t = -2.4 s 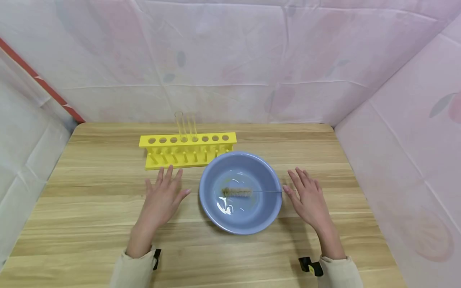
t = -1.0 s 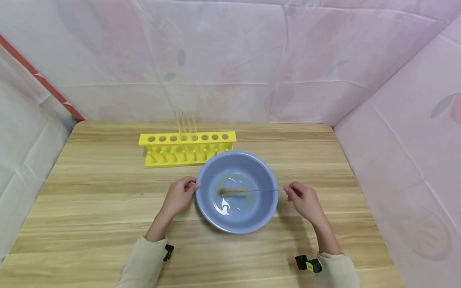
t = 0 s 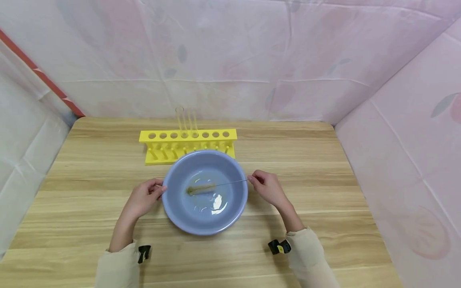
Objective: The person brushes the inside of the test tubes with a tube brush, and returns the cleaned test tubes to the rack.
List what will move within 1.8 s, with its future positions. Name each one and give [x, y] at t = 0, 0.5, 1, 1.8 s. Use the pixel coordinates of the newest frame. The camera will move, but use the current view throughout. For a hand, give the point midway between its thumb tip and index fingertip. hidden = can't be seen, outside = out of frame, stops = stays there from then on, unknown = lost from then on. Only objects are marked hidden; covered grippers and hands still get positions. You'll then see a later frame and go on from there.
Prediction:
left hand: [171, 187] [167, 188] [166, 185] [179, 129]

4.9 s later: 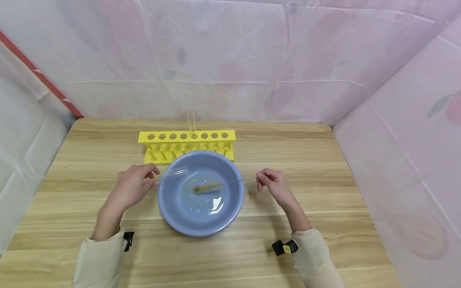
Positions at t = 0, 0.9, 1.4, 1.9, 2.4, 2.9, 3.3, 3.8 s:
wire-handled tube brush: [218, 186] [228, 170] [228, 168] [228, 170] [228, 169] [230, 167] [226, 167] [226, 164]
clear glass test tube: [154, 179] [159, 183] [162, 176] [163, 176] [163, 178] [165, 175] [170, 172] [170, 168]
left hand: [162, 180] [166, 184] [172, 179] [173, 179] [174, 181] [177, 178] [182, 177] [182, 172]
right hand: [264, 179] [282, 166] [282, 165] [281, 167] [280, 165] [281, 164] stops

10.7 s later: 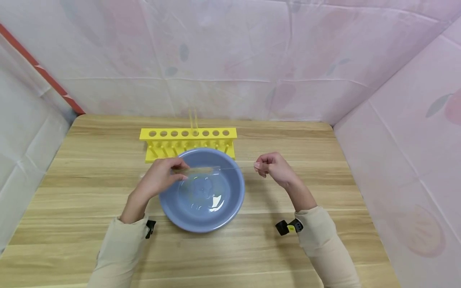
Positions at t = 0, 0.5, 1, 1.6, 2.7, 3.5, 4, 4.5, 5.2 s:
wire-handled tube brush: [210, 170] [213, 170] [215, 170] [220, 171] [226, 173] [229, 170] [233, 173] [231, 171] [219, 169]
clear glass test tube: [181, 172] [180, 174] [178, 175] [179, 175] [171, 176] [164, 176] [164, 178] [165, 177] [172, 173]
left hand: [193, 177] [191, 178] [191, 179] [189, 179] [182, 181] [178, 180] [176, 182] [178, 182] [183, 178]
right hand: [264, 169] [267, 167] [271, 167] [276, 168] [283, 174] [286, 171] [289, 173] [286, 173] [275, 167]

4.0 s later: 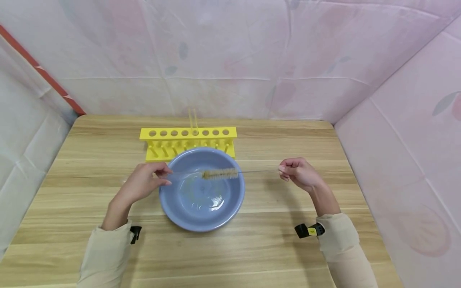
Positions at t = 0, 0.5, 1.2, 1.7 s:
wire-handled tube brush: [233, 173] [231, 171] [219, 168] [204, 169]
clear glass test tube: [164, 178] [165, 177] [172, 173] [178, 173]
left hand: [176, 182] [178, 181] [182, 177] [191, 176]
right hand: [290, 172] [287, 172] [276, 166] [258, 167]

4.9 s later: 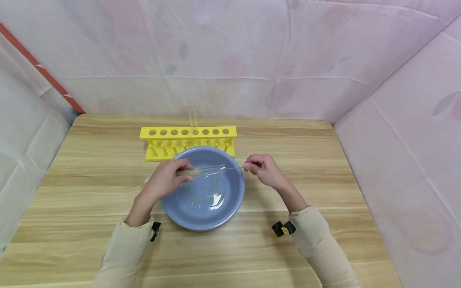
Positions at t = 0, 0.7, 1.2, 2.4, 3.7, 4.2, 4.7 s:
wire-handled tube brush: [197, 171] [202, 171] [208, 171] [217, 174] [222, 174] stops
clear glass test tube: [186, 174] [183, 173] [179, 176] [177, 179] [172, 179] stops
left hand: [198, 178] [196, 178] [190, 180] [188, 182] [182, 184] stops
right hand: [252, 170] [257, 170] [263, 167] [272, 172] [278, 177] [275, 177] [273, 178]

